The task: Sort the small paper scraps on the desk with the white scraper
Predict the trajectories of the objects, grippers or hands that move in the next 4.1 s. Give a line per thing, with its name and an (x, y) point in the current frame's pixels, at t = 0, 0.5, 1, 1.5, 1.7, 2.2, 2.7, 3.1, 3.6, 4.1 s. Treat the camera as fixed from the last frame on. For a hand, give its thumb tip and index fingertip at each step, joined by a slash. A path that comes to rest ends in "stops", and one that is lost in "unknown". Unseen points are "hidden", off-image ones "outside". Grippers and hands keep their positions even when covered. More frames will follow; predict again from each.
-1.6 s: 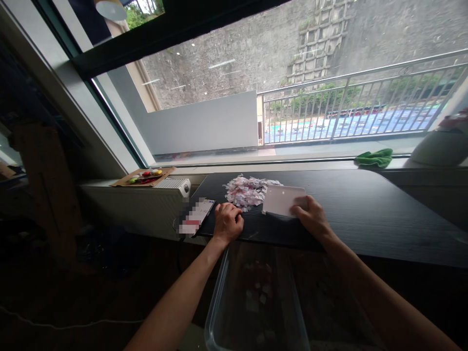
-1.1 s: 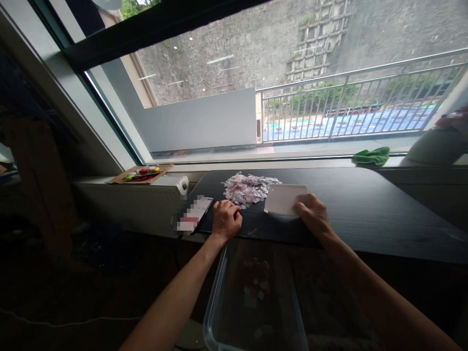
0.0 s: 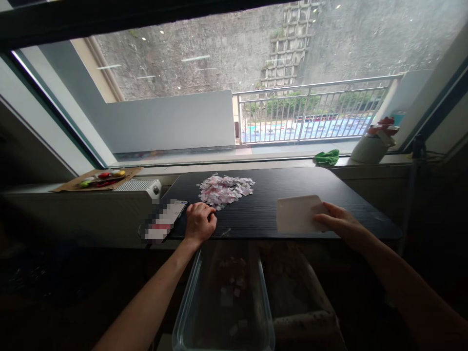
white plastic scraper: (299, 214) (249, 192) (241, 194) (243, 196) (254, 197) (256, 202) (249, 205) (248, 208) (245, 211) (241, 215)
left hand: (214, 215)/(217, 214) (213, 215)/(218, 213) (213, 215)/(218, 213) (213, 215)/(217, 213) (213, 215)/(217, 214) (213, 215)/(217, 213) (213, 215)/(217, 213) (214, 216)/(218, 214) (215, 228)/(221, 226) (208, 218)/(212, 216)
right hand: (313, 216)/(309, 211) (257, 198)/(259, 195) (252, 198)/(252, 194) (253, 200)/(251, 195) (264, 200)/(265, 197) (266, 206)/(267, 203) (259, 209)/(260, 207) (258, 211)/(258, 205) (254, 213)/(255, 203) (250, 219)/(251, 211)

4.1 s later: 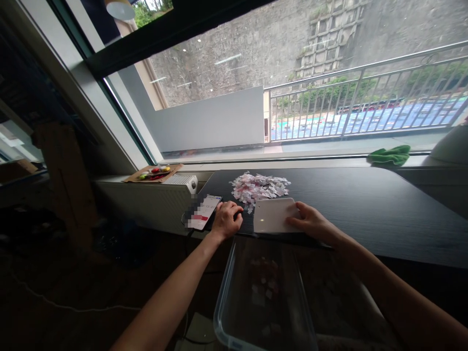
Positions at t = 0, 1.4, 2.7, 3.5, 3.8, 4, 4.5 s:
white plastic scraper: (275, 215) (280, 199) (280, 210) (273, 210) (283, 213) (281, 215) (275, 213)
right hand: (285, 220)/(286, 212) (288, 204)/(290, 197) (291, 213)/(291, 206) (283, 214)/(283, 205) (293, 218)/(293, 208) (290, 219)/(290, 210) (283, 216)/(284, 209)

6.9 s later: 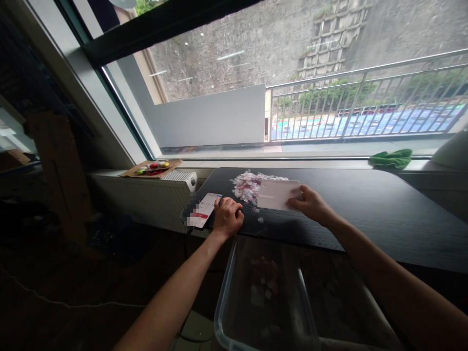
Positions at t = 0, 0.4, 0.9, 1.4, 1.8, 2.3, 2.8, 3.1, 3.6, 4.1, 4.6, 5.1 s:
white plastic scraper: (279, 195) (277, 199) (284, 205) (278, 207) (277, 208) (285, 211) (284, 216) (290, 217) (289, 224) (297, 215) (278, 197) (298, 195)
right hand: (287, 202)/(290, 195) (285, 206)/(286, 198) (293, 211)/(294, 202) (287, 212)/(288, 205) (287, 214)/(286, 206) (295, 218)/(293, 207) (294, 222)/(294, 212) (300, 223)/(300, 215) (300, 228)/(301, 225) (307, 221)/(309, 218) (289, 200)/(289, 200) (305, 203)/(307, 201)

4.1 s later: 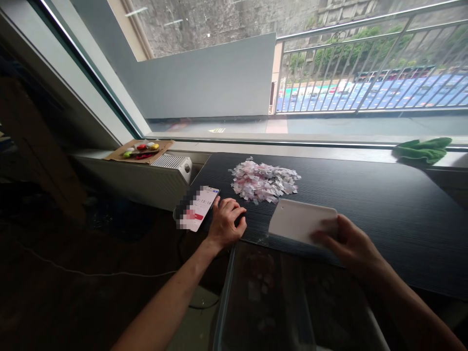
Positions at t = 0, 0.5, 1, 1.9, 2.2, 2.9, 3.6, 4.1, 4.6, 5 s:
white plastic scraper: (303, 222) (283, 199) (305, 197) (312, 219) (336, 218) (337, 224) (344, 243) (360, 230) (383, 257) (401, 254)
small white paper scrap: hidden hidden (267, 214) (287, 233) (306, 240) (341, 258) stops
left hand: (243, 219)/(246, 215) (240, 217)/(245, 213) (243, 216)/(248, 214) (239, 210)/(243, 209) stops
right hand: (315, 232)/(317, 227) (295, 205)/(295, 203) (313, 207)/(315, 204) (330, 227)/(328, 223) (356, 230)/(356, 225) (351, 236)/(350, 224) (368, 255)/(360, 240) (382, 246)/(378, 237) (396, 279)/(392, 269) (416, 272)/(416, 268)

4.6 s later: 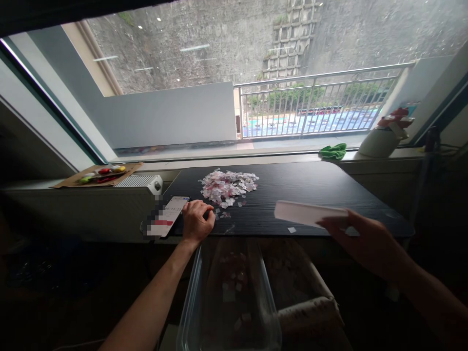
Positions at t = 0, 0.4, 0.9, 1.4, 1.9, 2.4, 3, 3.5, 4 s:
white plastic scraper: (310, 215) (327, 217) (316, 227) (308, 271) (310, 270) (325, 293) (319, 284) (273, 203) (243, 198)
left hand: (210, 212)/(213, 211) (210, 211)/(213, 212) (210, 212)/(213, 212) (210, 211)/(213, 211) (208, 220)/(211, 216) (206, 256)/(207, 238) (198, 252)/(199, 242) (204, 208)/(207, 207) (204, 210)/(208, 209)
right hand: (318, 227)/(318, 224) (335, 225)/(338, 225) (327, 237)/(326, 234) (328, 271)/(324, 275) (320, 267)/(322, 275) (329, 286)/(328, 294) (329, 279)/(329, 284) (285, 205)/(283, 204) (251, 198)/(250, 195)

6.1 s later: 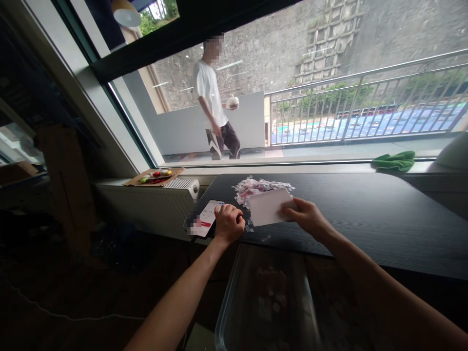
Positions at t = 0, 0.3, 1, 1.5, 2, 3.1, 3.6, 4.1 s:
white plastic scraper: (270, 207) (266, 211) (260, 207) (268, 214) (271, 216) (279, 204) (275, 196) (275, 204)
right hand: (278, 211)/(279, 208) (275, 211)/(276, 211) (271, 210)/(272, 210) (277, 214)/(277, 210) (281, 216)/(280, 213) (287, 208)/(286, 206) stops

